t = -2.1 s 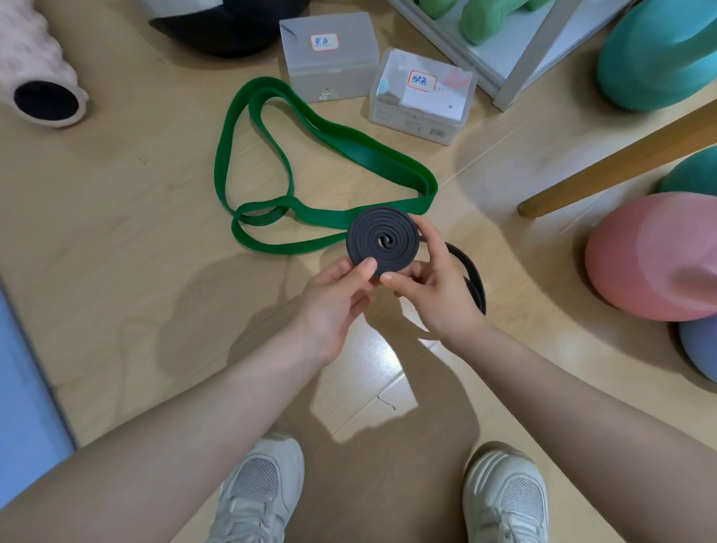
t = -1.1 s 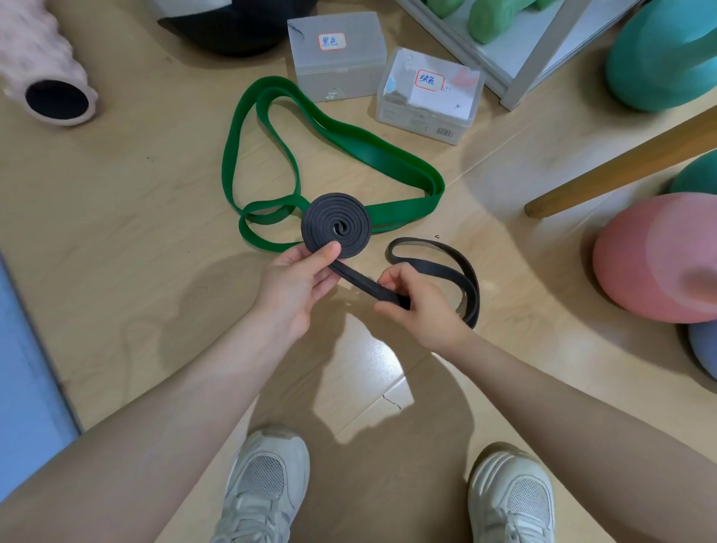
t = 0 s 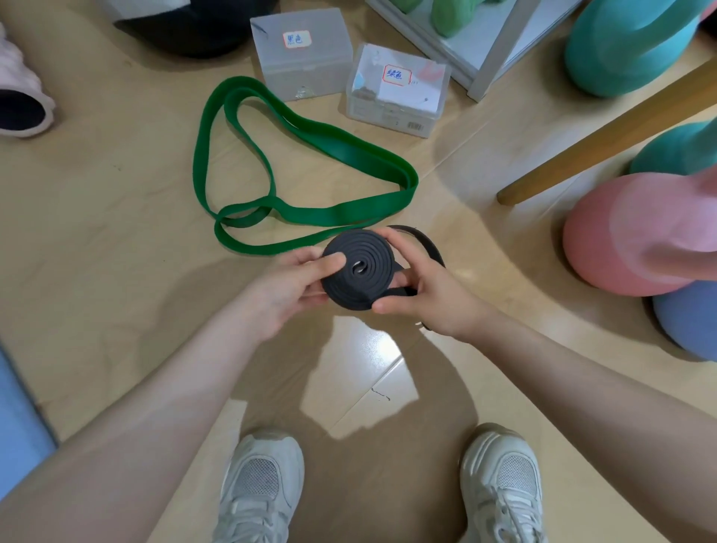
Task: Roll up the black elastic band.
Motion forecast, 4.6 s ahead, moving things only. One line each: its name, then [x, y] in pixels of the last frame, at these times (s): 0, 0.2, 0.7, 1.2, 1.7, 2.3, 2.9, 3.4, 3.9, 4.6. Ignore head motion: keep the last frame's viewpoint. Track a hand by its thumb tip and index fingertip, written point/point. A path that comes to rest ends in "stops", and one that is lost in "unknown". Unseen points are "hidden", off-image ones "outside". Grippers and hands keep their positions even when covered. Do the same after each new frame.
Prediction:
black elastic band: [358, 269] [368, 257] [355, 239] [360, 244] [360, 264] [361, 244] [328, 222] [301, 233] [267, 240] [284, 253]
left hand: [347, 264]/[346, 261] [350, 263]/[353, 260] [346, 259]/[348, 258] [344, 262]/[348, 251] [338, 271]/[347, 262] [348, 258]/[350, 253] [322, 247]/[318, 238] [295, 255]/[291, 248] [265, 260]/[258, 254] [281, 273]/[278, 269]
right hand: [369, 307]/[366, 232] [371, 297]/[383, 230] [351, 290]/[379, 218] [375, 295]/[388, 211] [375, 305]/[369, 219] [355, 287]/[377, 228] [365, 314]/[368, 296] [383, 286]/[377, 265] [442, 281]/[450, 268] [394, 285]/[395, 263]

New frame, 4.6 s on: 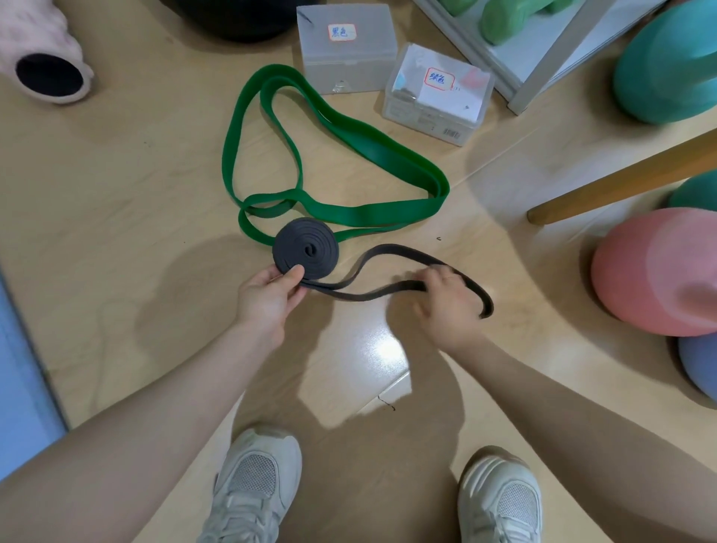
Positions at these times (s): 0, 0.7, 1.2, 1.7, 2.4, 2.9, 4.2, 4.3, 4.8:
black elastic band: [307, 250] [327, 255] [351, 285] [372, 252] [370, 235] [368, 244] [380, 243] [373, 237] [397, 249]
left hand: [302, 269]/[298, 265] [312, 272]/[310, 258] [326, 291]/[336, 276] [350, 240]/[348, 242] [357, 249]/[350, 244] [352, 259]/[340, 252] [361, 264]/[355, 252] [359, 262]/[354, 251] [375, 260]/[374, 244]
right hand: [414, 294]/[418, 272] [369, 294]/[363, 292] [378, 322]/[366, 230] [378, 293]/[393, 216] [359, 279]/[395, 220] [382, 306]/[394, 227] [384, 304]/[410, 234] [383, 308]/[420, 241] [397, 300]/[426, 204]

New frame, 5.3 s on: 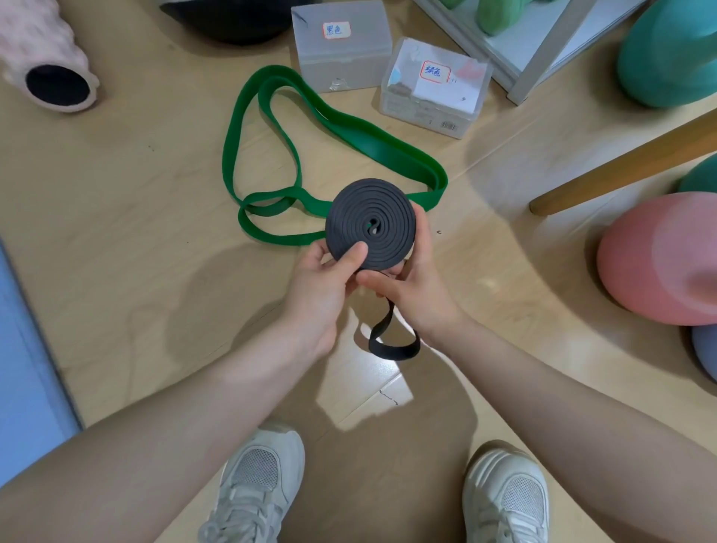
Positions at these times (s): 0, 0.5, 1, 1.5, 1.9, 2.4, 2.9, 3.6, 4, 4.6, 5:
black elastic band: [371, 225] [354, 228] [380, 238] [384, 217] [384, 219] [371, 222] [361, 230] [388, 268] [376, 261] [358, 227] [311, 236]
left hand: [363, 246]/[354, 236] [343, 248]/[334, 236] [361, 241]/[356, 233] [361, 251]/[362, 243] [368, 247]/[364, 239] [353, 240]/[348, 231] [340, 250]/[341, 242] [361, 276]/[366, 254] [349, 271]/[354, 251] [334, 249]/[334, 229] [303, 196]/[305, 139]
right hand: [359, 279]/[393, 205] [384, 286]/[390, 227] [390, 288]/[392, 204] [372, 277]/[397, 205] [376, 270]/[397, 213] [362, 297]/[382, 240] [404, 294]/[399, 275] [431, 267]/[432, 257] [419, 249]/[436, 241] [372, 243]/[393, 191] [340, 226]/[308, 170]

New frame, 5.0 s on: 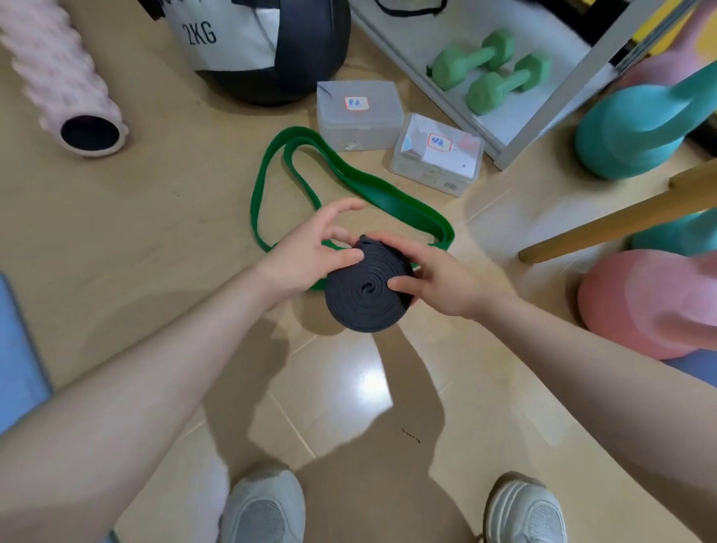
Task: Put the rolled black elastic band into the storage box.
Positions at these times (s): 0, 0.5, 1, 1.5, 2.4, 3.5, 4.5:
black elastic band: [367, 287] [337, 201] [360, 142] [347, 145] [334, 145] [354, 121] [345, 87]
translucent plastic storage box with hinged lid: [360, 114] [360, 114] [360, 114] [360, 114] [360, 115] [378, 110] [387, 88]
left hand: [363, 252]/[369, 206] [333, 183]/[339, 127] [355, 127]/[357, 91] [339, 132]/[342, 114] [322, 134]/[321, 116] [342, 108]/[343, 94] [333, 79]/[338, 59]
right hand: [389, 278]/[368, 231] [360, 194]/[338, 143] [375, 134]/[371, 107] [362, 129]/[351, 119] [378, 141]/[369, 114] [398, 84]/[402, 57] [414, 146]/[394, 139]

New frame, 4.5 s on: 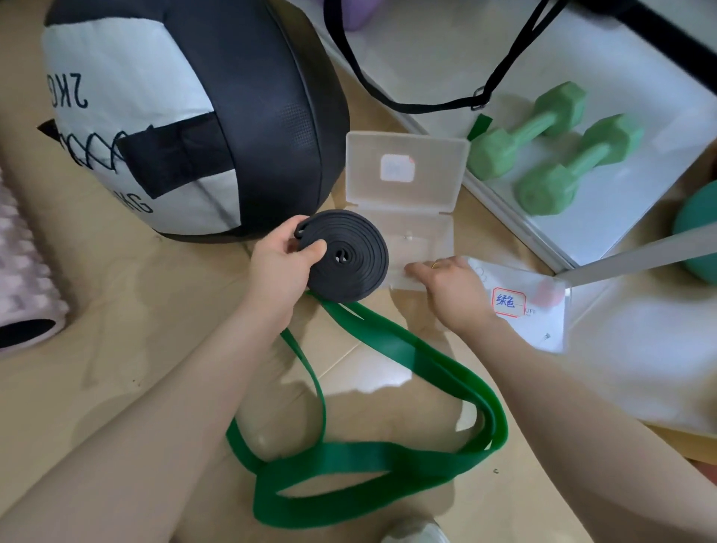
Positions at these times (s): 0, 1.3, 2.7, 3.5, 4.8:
black elastic band: [342, 256] [403, 262] [402, 261] [412, 249] [401, 240]
left hand: [323, 243]/[327, 221] [399, 261]/[378, 246] [391, 284]/[397, 235] [400, 275]/[393, 264] [354, 271]/[383, 248]
right hand: [444, 293]/[416, 276] [405, 285]/[410, 243] [391, 286]/[417, 241] [411, 281]/[414, 276] [423, 297]/[408, 265]

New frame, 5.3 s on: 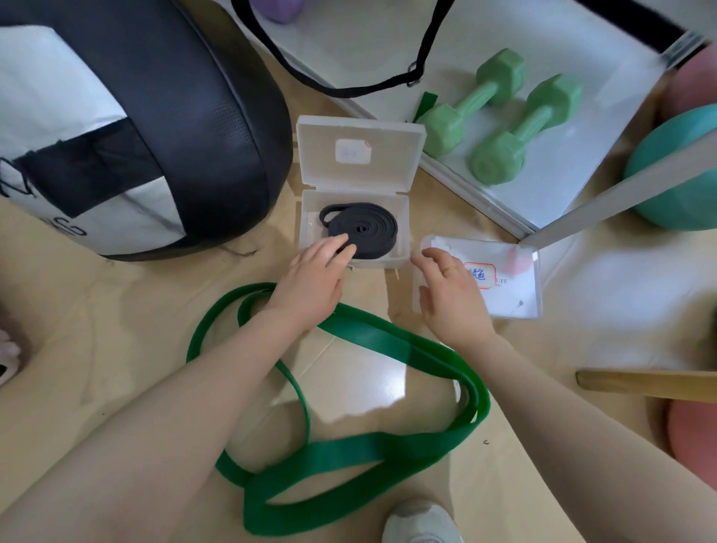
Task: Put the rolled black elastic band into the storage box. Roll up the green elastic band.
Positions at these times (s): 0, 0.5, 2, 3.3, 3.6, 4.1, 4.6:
green elastic band: [338, 405] [332, 399] [329, 371] [270, 376] [267, 385] [229, 357] hidden
left hand: [340, 270]/[354, 235] [334, 316]/[348, 292] [246, 400]/[254, 389] [260, 313]/[264, 303] [246, 324]/[255, 297] [220, 248]/[210, 226] unknown
right hand: [431, 295]/[418, 262] [393, 346]/[387, 321] [314, 444]/[288, 432] [302, 321]/[288, 292] [259, 353]/[251, 333] [250, 260]/[223, 216] unknown

